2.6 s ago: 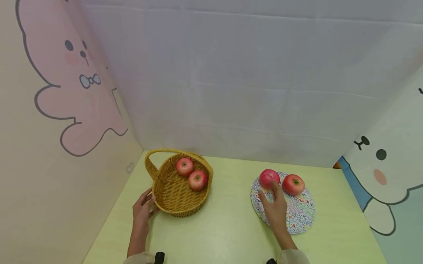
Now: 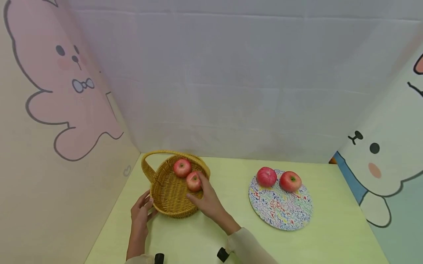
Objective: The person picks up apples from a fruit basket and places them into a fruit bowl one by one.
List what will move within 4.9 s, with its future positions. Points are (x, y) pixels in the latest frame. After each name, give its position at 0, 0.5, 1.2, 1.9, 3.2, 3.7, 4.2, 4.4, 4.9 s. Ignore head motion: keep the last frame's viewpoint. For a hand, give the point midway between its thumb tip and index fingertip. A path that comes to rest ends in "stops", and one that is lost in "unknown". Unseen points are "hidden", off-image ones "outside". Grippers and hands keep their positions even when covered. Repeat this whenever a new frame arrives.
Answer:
red apple: (194, 181) (193, 180) (192, 179) (191, 180) (187, 184) (185, 184) (184, 185) stops
right hand: (191, 182) (190, 178) (192, 177) (193, 180) (186, 182) (185, 183) (184, 185) stops

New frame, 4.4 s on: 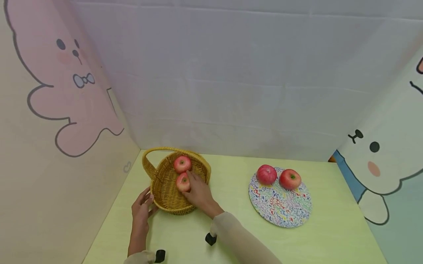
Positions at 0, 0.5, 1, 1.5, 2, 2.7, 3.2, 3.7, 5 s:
red apple: (184, 182) (184, 184) (187, 187) (197, 188) (210, 190) (238, 193) (259, 195) (272, 196) (291, 202)
right hand: (184, 181) (184, 183) (186, 187) (197, 189) (209, 191) (238, 194) (259, 196) (272, 196) (293, 201)

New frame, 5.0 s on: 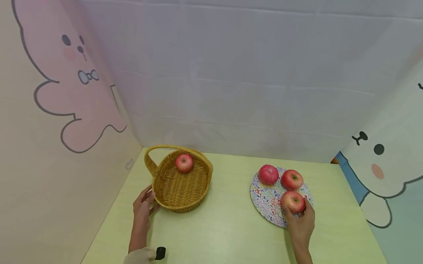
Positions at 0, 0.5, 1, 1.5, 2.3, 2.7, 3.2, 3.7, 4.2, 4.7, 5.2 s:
right hand: (294, 202) (293, 202) (294, 203) (295, 199) (265, 195) (246, 196) (226, 193) (203, 190) (191, 177) (186, 168) (184, 165)

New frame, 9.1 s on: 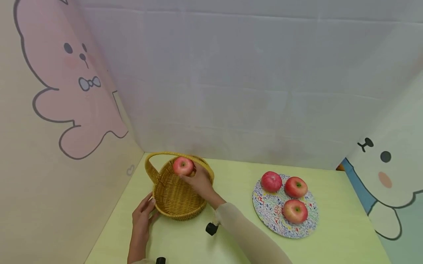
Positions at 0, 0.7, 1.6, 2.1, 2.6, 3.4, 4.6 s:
red apple: (183, 166) (184, 175) (196, 191) (208, 198) (224, 204) (254, 200) (268, 204)
right hand: (182, 168) (183, 174) (195, 190) (207, 198) (224, 203) (254, 199) (269, 203)

